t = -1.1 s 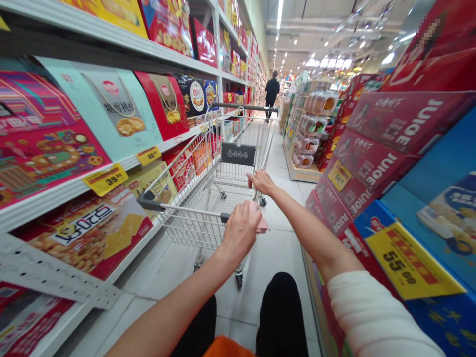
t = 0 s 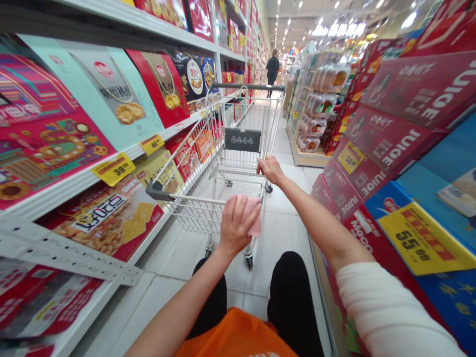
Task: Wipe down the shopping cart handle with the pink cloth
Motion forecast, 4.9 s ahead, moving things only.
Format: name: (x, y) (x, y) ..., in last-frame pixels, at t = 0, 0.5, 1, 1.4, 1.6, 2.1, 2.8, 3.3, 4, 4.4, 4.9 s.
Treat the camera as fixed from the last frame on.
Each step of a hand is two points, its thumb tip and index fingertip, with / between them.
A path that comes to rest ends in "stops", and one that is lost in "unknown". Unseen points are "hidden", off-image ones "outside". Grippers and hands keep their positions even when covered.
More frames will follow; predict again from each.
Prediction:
pink cloth: (251, 216) (245, 217) (251, 221) (247, 233) (253, 233) (246, 224) (238, 205) (243, 210) (245, 220) (192, 215) (217, 220)
left hand: (249, 218)/(255, 203) (250, 221)/(257, 216) (252, 224)/(261, 222) (249, 228)/(255, 224) (253, 229)/(257, 223) (249, 227)/(255, 221) (241, 212)/(243, 198) (245, 215)/(250, 204) (243, 220)/(242, 211) (201, 215)/(196, 206) (221, 221)/(221, 212)
right hand: (257, 158)/(256, 175) (258, 158)/(257, 175) (259, 158)/(257, 175) (252, 166)/(247, 168) (233, 190)/(234, 195) (246, 192)/(235, 195) (266, 193)/(250, 178) (266, 197)/(251, 182) (264, 200)/(249, 185) stops

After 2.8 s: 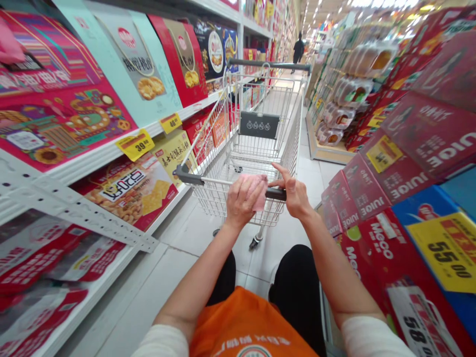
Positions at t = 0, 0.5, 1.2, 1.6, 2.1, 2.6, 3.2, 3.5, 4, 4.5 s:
pink cloth: (254, 191) (259, 197) (260, 208) (209, 195) (232, 204) (267, 215) (278, 226) (270, 217) (262, 220) (255, 214)
left hand: (257, 199)/(261, 185) (261, 202)/(268, 192) (258, 207)/(258, 197) (217, 197)/(213, 187) (236, 205)/(236, 196) (273, 216)/(273, 210) (285, 224)/(285, 218) (274, 221)/(273, 218) (266, 221)/(268, 214) (257, 218)/(262, 213)
right hand: (290, 181)/(271, 164) (290, 186)/(271, 169) (287, 188)/(269, 172) (286, 188)/(268, 174) (286, 190)/(267, 174) (280, 196)/(261, 178) (281, 197)/(261, 178) (282, 197)/(261, 179) (282, 197)/(262, 179) (286, 197)/(266, 180)

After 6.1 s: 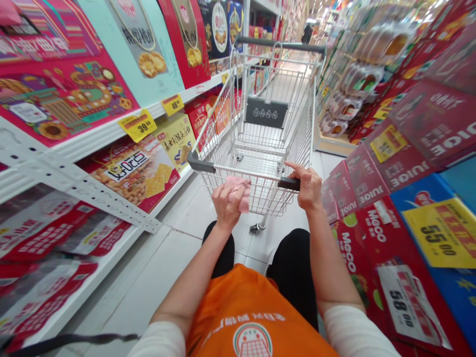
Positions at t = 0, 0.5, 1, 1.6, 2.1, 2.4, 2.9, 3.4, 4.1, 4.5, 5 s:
pink cloth: (237, 192) (214, 186) (201, 180) (233, 198) (264, 205) (245, 196) (257, 198) (268, 212) (269, 204) (265, 208) (263, 202)
left hand: (239, 195)/(243, 189) (223, 192)/(222, 186) (206, 187)/(204, 181) (237, 198)/(239, 193) (266, 207)/(268, 201) (249, 199)/(249, 192) (264, 199)/(263, 197) (274, 216)/(275, 213) (271, 210)/(275, 209) (271, 212)/(273, 207) (268, 207)/(269, 204)
right hand: (306, 176)/(283, 164) (308, 176)/(285, 165) (307, 176)/(284, 165) (308, 176)/(284, 165) (296, 175)/(275, 164) (295, 173)/(274, 162) (293, 175)/(271, 164) (295, 211)/(286, 185) (286, 203)/(290, 189) stops

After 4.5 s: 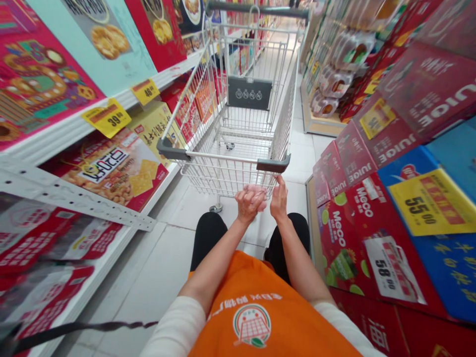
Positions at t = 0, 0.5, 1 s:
pink cloth: (255, 196) (252, 191) (246, 203)
left hand: (261, 200)/(263, 195) (258, 196)/(259, 192) (249, 204)/(250, 199)

